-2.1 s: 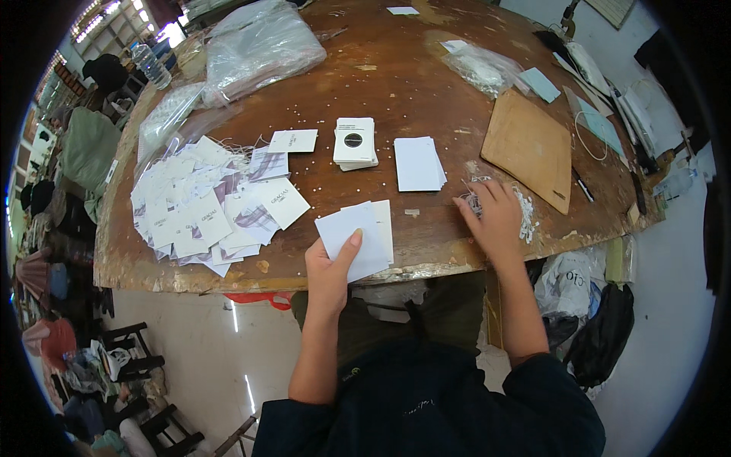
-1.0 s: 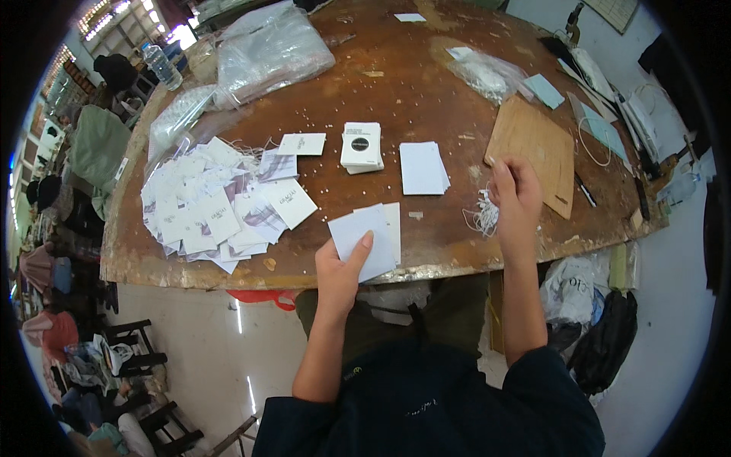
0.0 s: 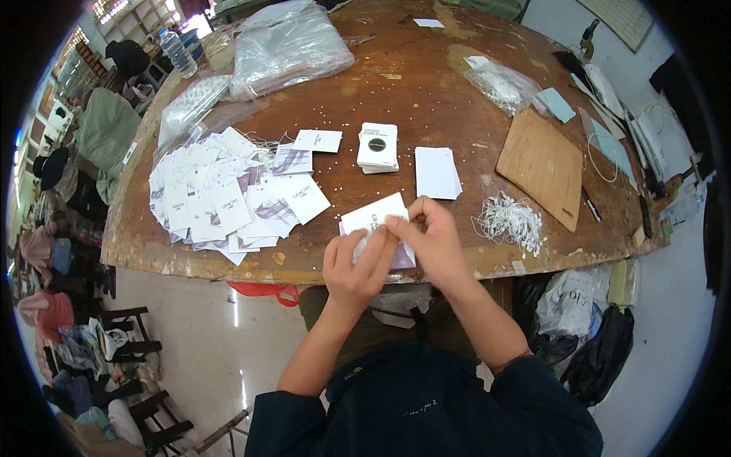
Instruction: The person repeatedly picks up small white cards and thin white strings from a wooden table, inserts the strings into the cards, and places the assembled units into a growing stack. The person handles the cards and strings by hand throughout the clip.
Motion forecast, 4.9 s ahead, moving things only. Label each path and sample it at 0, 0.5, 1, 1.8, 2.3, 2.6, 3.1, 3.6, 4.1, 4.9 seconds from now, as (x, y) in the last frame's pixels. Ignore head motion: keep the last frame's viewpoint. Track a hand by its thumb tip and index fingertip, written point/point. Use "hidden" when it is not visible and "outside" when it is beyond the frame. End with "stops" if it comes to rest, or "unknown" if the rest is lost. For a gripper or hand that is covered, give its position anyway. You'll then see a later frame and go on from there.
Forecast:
pair of white tag cards: (377, 225) (262, 194) (267, 197) stops
printed card with black circle: (377, 144) (377, 145) (379, 142) (369, 215) (369, 217) (369, 218) (368, 218) (368, 216) (367, 219) (363, 227)
plain white card: (435, 173) (435, 173) (435, 173) (435, 173) (435, 173) (435, 173) (435, 173) (435, 173) (436, 167) (390, 224)
left hand: (378, 246)/(387, 226) (318, 214)/(296, 190) (351, 220)/(348, 200) (361, 220)/(372, 214) (360, 223)/(371, 221) (360, 226)/(370, 222) (361, 228)/(369, 222) (360, 224)/(370, 220) (359, 226)/(366, 215) (354, 216)/(371, 205)
right hand: (402, 207)/(403, 220) (378, 170)/(386, 132) (382, 175)/(385, 135) (408, 330)/(405, 326) (412, 345)/(405, 337) (413, 345)/(409, 336) (407, 341)/(405, 334) (443, 206)/(442, 171) (445, 191)/(444, 165) (411, 255)/(409, 215)

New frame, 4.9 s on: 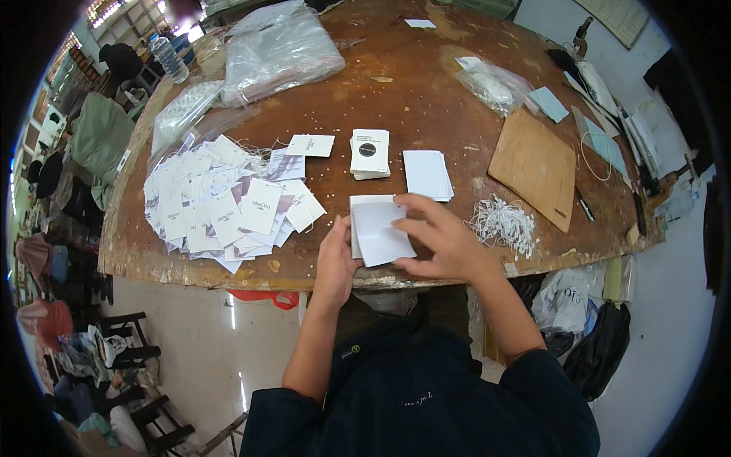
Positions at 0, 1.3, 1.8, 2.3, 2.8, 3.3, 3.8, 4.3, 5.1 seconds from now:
printed card with black circle: (355, 234) (387, 210) (395, 229) (427, 248) (451, 267) (399, 246) (396, 242) (385, 248) (281, 202)
plain white card: (382, 231) (382, 245) (372, 249) (400, 268) (416, 280) (375, 269) (372, 268) (380, 264) hidden
thin white string: hidden hidden hidden hidden (453, 227) (430, 236) (405, 244) (392, 246) (317, 189)
left hand: (347, 223)/(363, 211) (377, 237)/(375, 225) (373, 237)/(368, 226) (405, 261)/(403, 251) (424, 273)/(420, 250) (375, 257)/(371, 246) (376, 260)/(367, 246) (377, 267)/(376, 253) (323, 227)/(308, 205)
right hand: (403, 261)/(400, 222) (399, 218)/(397, 216) (465, 235)/(464, 227) (524, 195)/(518, 184) (494, 208)/(491, 197) (419, 241)/(415, 229) (409, 247)/(407, 247) (396, 243)/(394, 244) (423, 201)/(422, 160)

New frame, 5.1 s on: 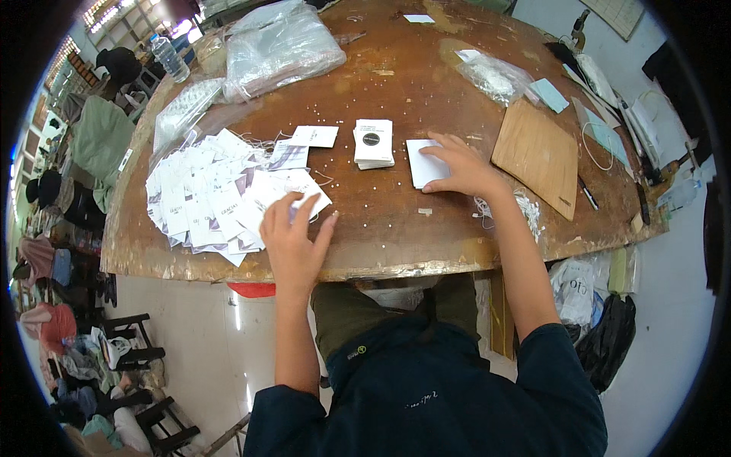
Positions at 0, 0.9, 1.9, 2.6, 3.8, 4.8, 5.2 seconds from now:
printed card with black circle: (286, 192) (288, 232) stops
printed card with black circle: (373, 139) (377, 138) (348, 133) hidden (386, 174) (441, 250) (393, 207)
plain white card: (426, 163) (431, 159) (433, 159) (379, 198) (380, 210) (408, 261) (371, 234)
thin white string: (321, 178) hidden hidden (335, 181) stops
left hand: (328, 217)/(312, 194) (388, 141)/(356, 132) (366, 134)/(341, 120) (371, 194)/(370, 178) (376, 207)/(372, 193) (403, 244)/(406, 225) (368, 220)/(368, 209)
right hand: (427, 191)/(425, 150) (428, 182)/(431, 157) (430, 179)/(434, 154) (388, 208)/(396, 163) (403, 184)/(394, 185) (449, 214)/(446, 201) (442, 225)/(441, 221)

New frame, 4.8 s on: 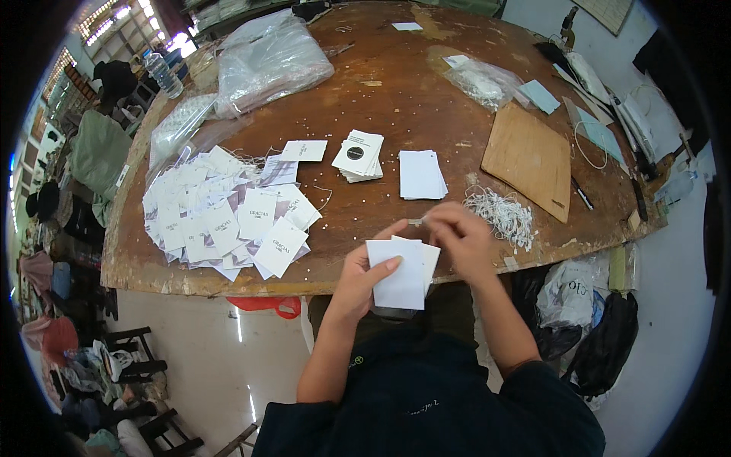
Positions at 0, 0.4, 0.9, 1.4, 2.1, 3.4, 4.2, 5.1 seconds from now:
printed card with black circle: (429, 260) (380, 219) (382, 220) (428, 259) (373, 218) (377, 220) (311, 253) (258, 206)
plain white card: (396, 273) (359, 247) (362, 248) (393, 276) (359, 252) (361, 254) (355, 278) hidden
thin white string: (416, 222) (412, 230) (458, 204) (431, 213) (382, 229) hidden (372, 213) hidden
left hand: (392, 255)/(395, 237) (357, 233)/(357, 222) (359, 238)/(357, 226) (394, 267)/(392, 249) (357, 243)/(349, 223) (366, 252)/(356, 237) (333, 260)/(337, 255) (316, 219)/(312, 197)
right hand: (438, 224)/(434, 211) (432, 235)/(432, 231) (455, 213)/(459, 208) (418, 243)/(398, 242) (390, 231)/(392, 230) (377, 226)/(381, 223) (395, 177)/(397, 191) (359, 177)/(369, 144)

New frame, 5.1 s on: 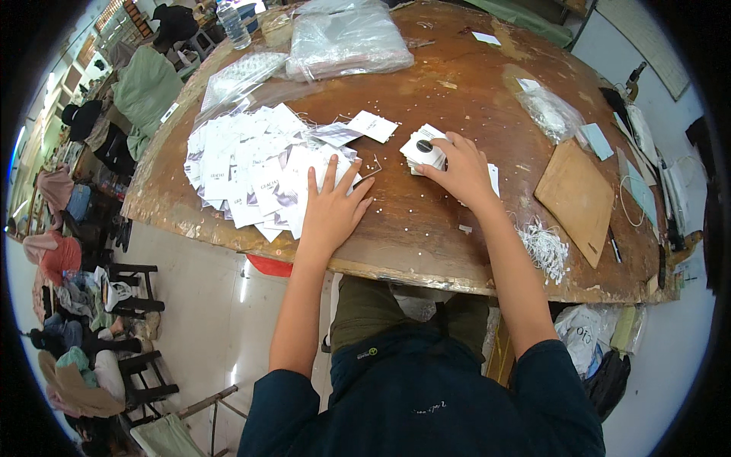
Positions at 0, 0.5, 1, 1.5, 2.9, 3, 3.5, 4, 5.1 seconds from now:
printed card with black circle: (314, 173) (324, 198) stops
printed card with black circle: (424, 146) (424, 161) (412, 220) (409, 225) (449, 218) (451, 220) (443, 199) (446, 201) (444, 228)
plain white card: (492, 178) (492, 178) (492, 178) (481, 180) (425, 227) (426, 227) (437, 231) (442, 231) (430, 238)
left hand: (368, 200)/(369, 178) (386, 194)/(383, 173) (408, 215)/(418, 209) (400, 217)/(411, 209) (410, 223)/(416, 210) (411, 223)/(418, 211) (418, 224)/(426, 214) (429, 221)/(430, 212) (412, 228)/(410, 219)
right hand: (420, 171)/(435, 142) (427, 184)/(437, 151) (460, 223)/(468, 177) (478, 210)/(482, 178) (462, 200)/(449, 201) (460, 201)/(449, 201) (445, 210)/(438, 208) (446, 212)/(439, 209) (573, 218)/(571, 208)

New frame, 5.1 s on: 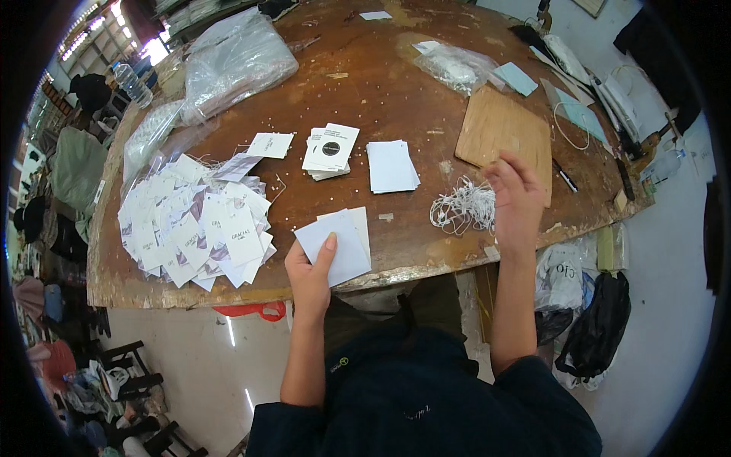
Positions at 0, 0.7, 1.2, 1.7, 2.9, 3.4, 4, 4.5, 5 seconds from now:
printed card with black circle: (359, 226) (362, 221) (364, 210) (318, 221) (552, 346) (548, 353) hidden hidden hidden
printed card with black circle: (333, 147) (333, 147) (333, 147) (333, 147) (333, 147) (333, 147) (333, 147) (334, 150) (317, 242)
thin white string: (485, 178) (455, 132) (365, 208) (350, 217) hidden hidden hidden hidden hidden
left hand: (330, 235)/(328, 226) (334, 233)/(331, 223) (340, 228)/(338, 221) (330, 244)/(333, 231) (518, 362)/(548, 358) (512, 360)/(543, 349) (368, 257)/(371, 225) (369, 257)/(367, 236) (312, 235)/(323, 217)
right hand: (501, 167)/(496, 158) (480, 133)/(473, 132) (371, 206)/(374, 206) (346, 212)/(347, 221) (529, 365)/(541, 364) (520, 361)/(531, 360) (410, 237)/(418, 209) (339, 185)/(347, 141) (350, 266)/(328, 220)

